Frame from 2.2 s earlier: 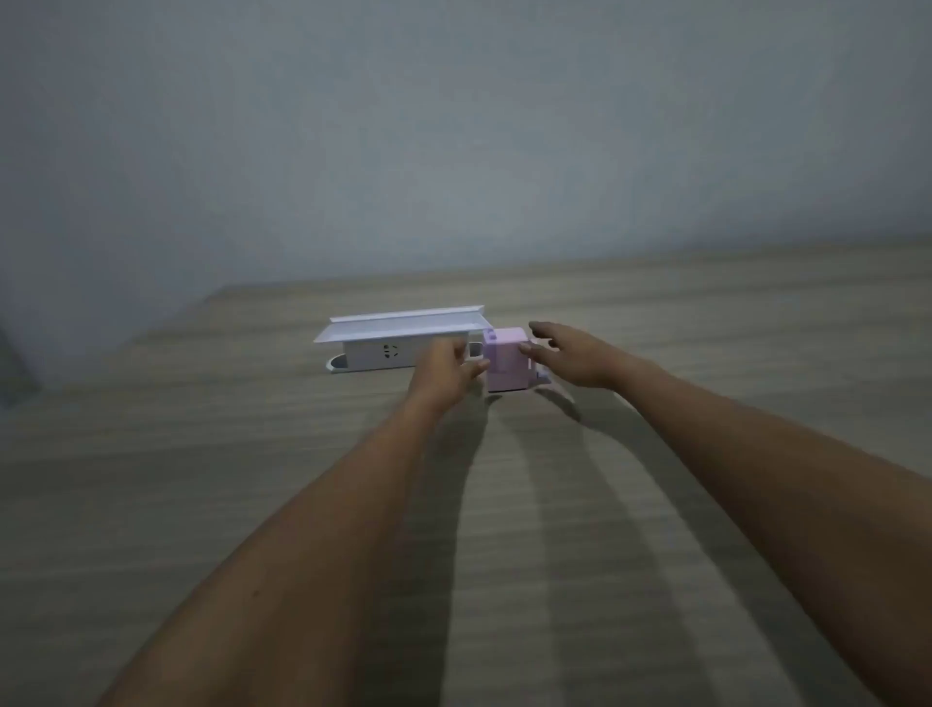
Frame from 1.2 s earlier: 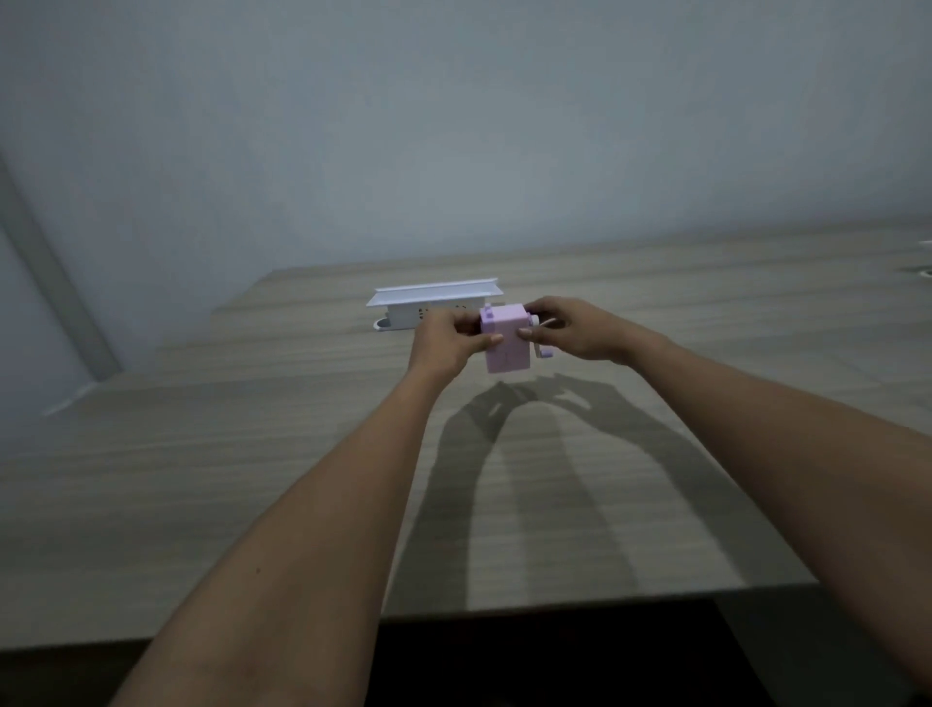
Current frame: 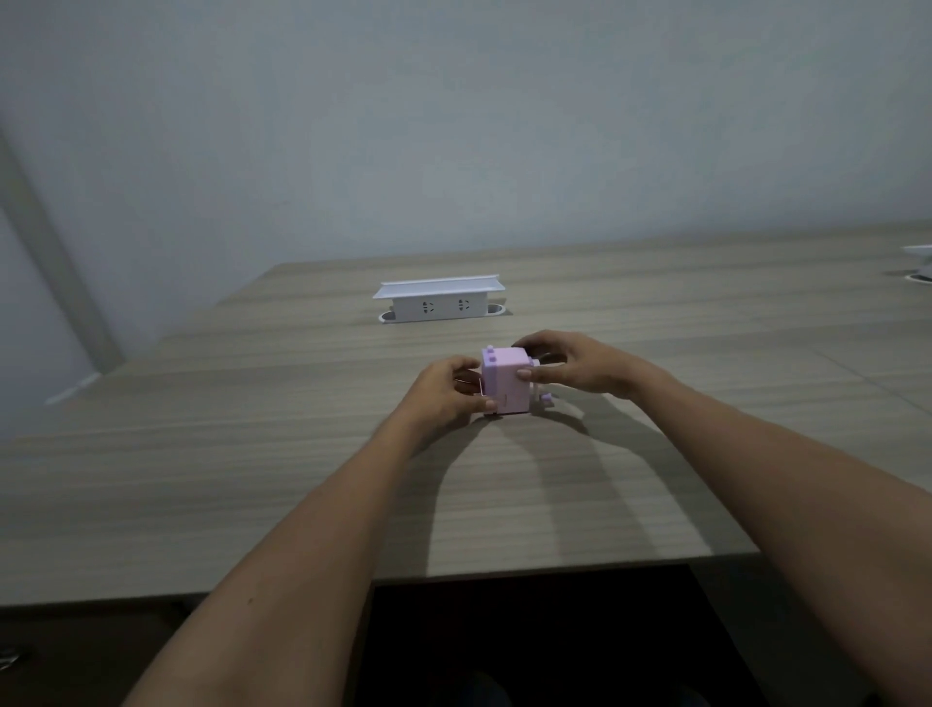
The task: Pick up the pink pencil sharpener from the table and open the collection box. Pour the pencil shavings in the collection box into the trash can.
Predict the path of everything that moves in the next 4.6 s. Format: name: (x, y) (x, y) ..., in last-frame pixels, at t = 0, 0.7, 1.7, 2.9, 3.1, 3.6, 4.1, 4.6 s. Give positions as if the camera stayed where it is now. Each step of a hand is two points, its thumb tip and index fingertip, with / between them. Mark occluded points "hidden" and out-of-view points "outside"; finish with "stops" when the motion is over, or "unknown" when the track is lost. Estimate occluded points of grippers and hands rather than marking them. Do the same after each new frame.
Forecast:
pink shavings collection box: hidden (431, 354) outside outside outside outside outside outside
left hand: (490, 412)/(479, 372) (422, 374)/(403, 329) outside/(928, 402) outside outside outside outside outside
right hand: (523, 375)/(518, 350) (506, 353)/(508, 306) outside outside outside outside outside outside

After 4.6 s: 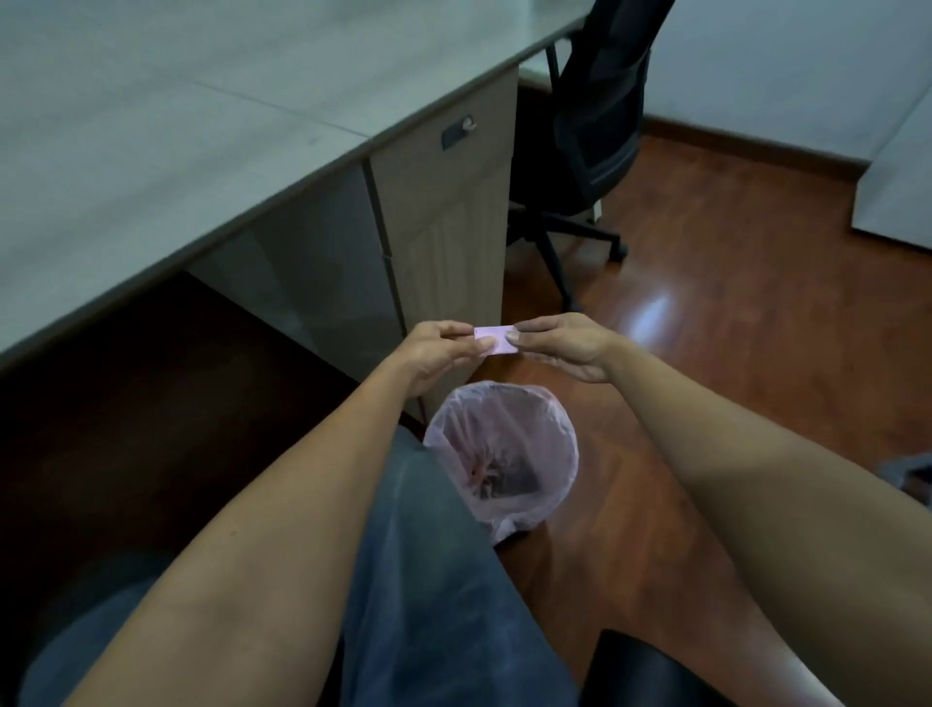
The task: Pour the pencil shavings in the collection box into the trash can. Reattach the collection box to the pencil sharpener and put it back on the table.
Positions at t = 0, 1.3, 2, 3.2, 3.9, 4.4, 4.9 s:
pink shavings collection box: (495, 340) outside outside outside hidden hidden hidden
left hand: (492, 349)/(475, 340) outside outside outside outside outside outside
right hand: (508, 341)/(511, 335) outside outside outside outside outside outside

